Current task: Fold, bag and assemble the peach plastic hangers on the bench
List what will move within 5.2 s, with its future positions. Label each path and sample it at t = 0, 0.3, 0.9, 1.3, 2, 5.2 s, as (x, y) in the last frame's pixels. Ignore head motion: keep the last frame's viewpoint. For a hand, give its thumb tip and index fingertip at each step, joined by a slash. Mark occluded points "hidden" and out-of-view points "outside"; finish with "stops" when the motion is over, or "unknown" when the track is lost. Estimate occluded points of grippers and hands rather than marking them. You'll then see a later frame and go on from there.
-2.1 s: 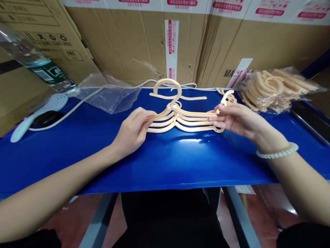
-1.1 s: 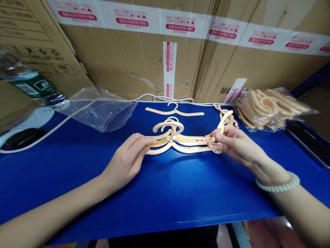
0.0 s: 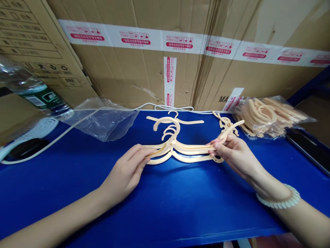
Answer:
peach plastic hanger: (172, 143) (173, 143) (170, 160) (170, 158) (178, 152) (178, 152)
peach hanger extension clip: (228, 131) (235, 126) (221, 159) (232, 161) stops
left hand: (146, 157)/(159, 152) (150, 159)/(155, 153) (145, 166)/(144, 173) (146, 163)/(152, 155) (159, 163)/(163, 145) unknown
right hand: (211, 143)/(215, 143) (221, 131)/(218, 131) (225, 157)/(226, 155) (214, 148)/(210, 140) (225, 127)/(224, 119) (228, 117)/(221, 113)

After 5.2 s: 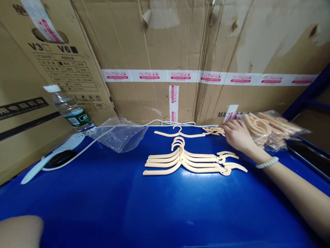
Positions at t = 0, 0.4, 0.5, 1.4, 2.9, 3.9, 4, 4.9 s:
peach plastic hanger: (179, 133) (179, 133) (179, 133) (179, 133) (178, 154) (177, 146) (176, 146) (178, 175)
peach hanger extension clip: hidden hidden hidden (217, 131) (218, 145) (224, 142) (226, 140) (228, 174)
right hand: (224, 130)/(218, 127) (225, 128)/(221, 127) (225, 128)/(222, 127) (219, 131)/(215, 130) (212, 151)/(214, 154) (210, 149)/(215, 150) (213, 146)/(215, 144) (229, 170)/(232, 171)

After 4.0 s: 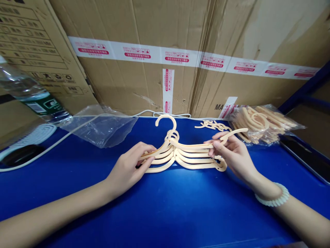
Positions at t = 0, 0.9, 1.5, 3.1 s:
peach plastic hanger: (171, 141) (173, 173) (177, 153) (178, 146)
stack of peach hangers: (174, 151) (174, 151) (176, 142) (178, 136)
peach hanger extension clip: (228, 136) (225, 169) (220, 154) (221, 147)
left hand: (152, 156)/(156, 152) (146, 183)/(149, 186) (145, 159)/(155, 155) (155, 194)/(165, 190)
right hand: (213, 142)/(214, 139) (227, 167)/(229, 167) (223, 152)/(227, 153) (219, 143)/(217, 142)

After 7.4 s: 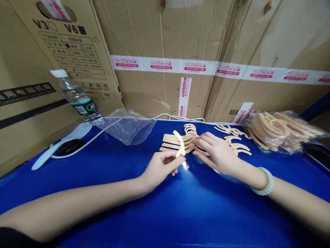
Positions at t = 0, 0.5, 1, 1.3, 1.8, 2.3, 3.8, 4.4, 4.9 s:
peach plastic hanger: (193, 148) (193, 148) (194, 140) (195, 145) (205, 139) (206, 149) (205, 150) (206, 137) (197, 145)
peach hanger extension clip: (239, 152) (239, 152) (241, 146) (241, 149) hidden hidden hidden hidden (253, 158)
peach hanger extension clip: (181, 147) (172, 142) (161, 140) (158, 140) (156, 140) (158, 141) (156, 140) (150, 142) (151, 161)
left hand: (188, 158)/(184, 164) (183, 147)/(179, 156) (175, 146)/(172, 147) (174, 146)/(170, 147) (169, 143)/(163, 146) (170, 144)/(165, 147) (169, 147)/(162, 149) (168, 144)/(163, 146) (183, 201)/(195, 190)
right hand: (193, 154)/(189, 147) (196, 161)/(191, 141) (216, 151)/(212, 148) (216, 151)/(216, 153) (222, 151)/(221, 148) (223, 152)/(221, 151) (222, 156)/(221, 155) (221, 156)/(222, 151) (218, 160)/(217, 160)

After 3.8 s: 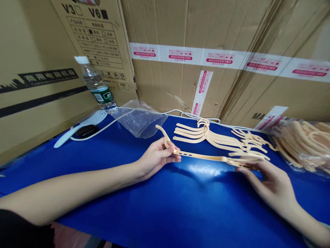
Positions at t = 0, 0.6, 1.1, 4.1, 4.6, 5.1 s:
peach plastic hanger: (224, 159) (225, 144) (211, 150) (209, 157) stops
peach hanger extension clip: hidden hidden (286, 179) (277, 189) stops
peach hanger extension clip: (166, 137) (159, 139) (159, 161) stops
left hand: (180, 148)/(172, 148) (179, 144)/(173, 145) (189, 211)/(204, 203) (181, 208)/(195, 205) stops
right hand: (240, 168)/(240, 166) (240, 168)/(242, 162) (235, 171)/(233, 171) outside unknown

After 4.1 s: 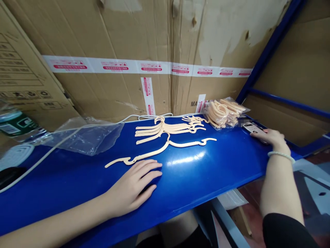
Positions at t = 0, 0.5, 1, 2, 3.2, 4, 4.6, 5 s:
peach plastic hanger: (161, 133) (161, 133) (161, 133) (161, 133) (161, 133) (165, 129) (176, 126) (176, 132)
peach hanger extension clip: hidden hidden hidden (192, 118) (174, 119) (121, 139) (117, 140) (118, 140)
black smartphone: (254, 130) hidden hidden (265, 138) (265, 138) (265, 138) hidden hidden
left hand: (152, 184)/(162, 176) (150, 184)/(162, 177) (152, 182)/(163, 176) (158, 191)/(164, 191) (159, 170)/(163, 160) (134, 140)/(130, 140) (129, 140)/(123, 144) (132, 139)/(127, 145)

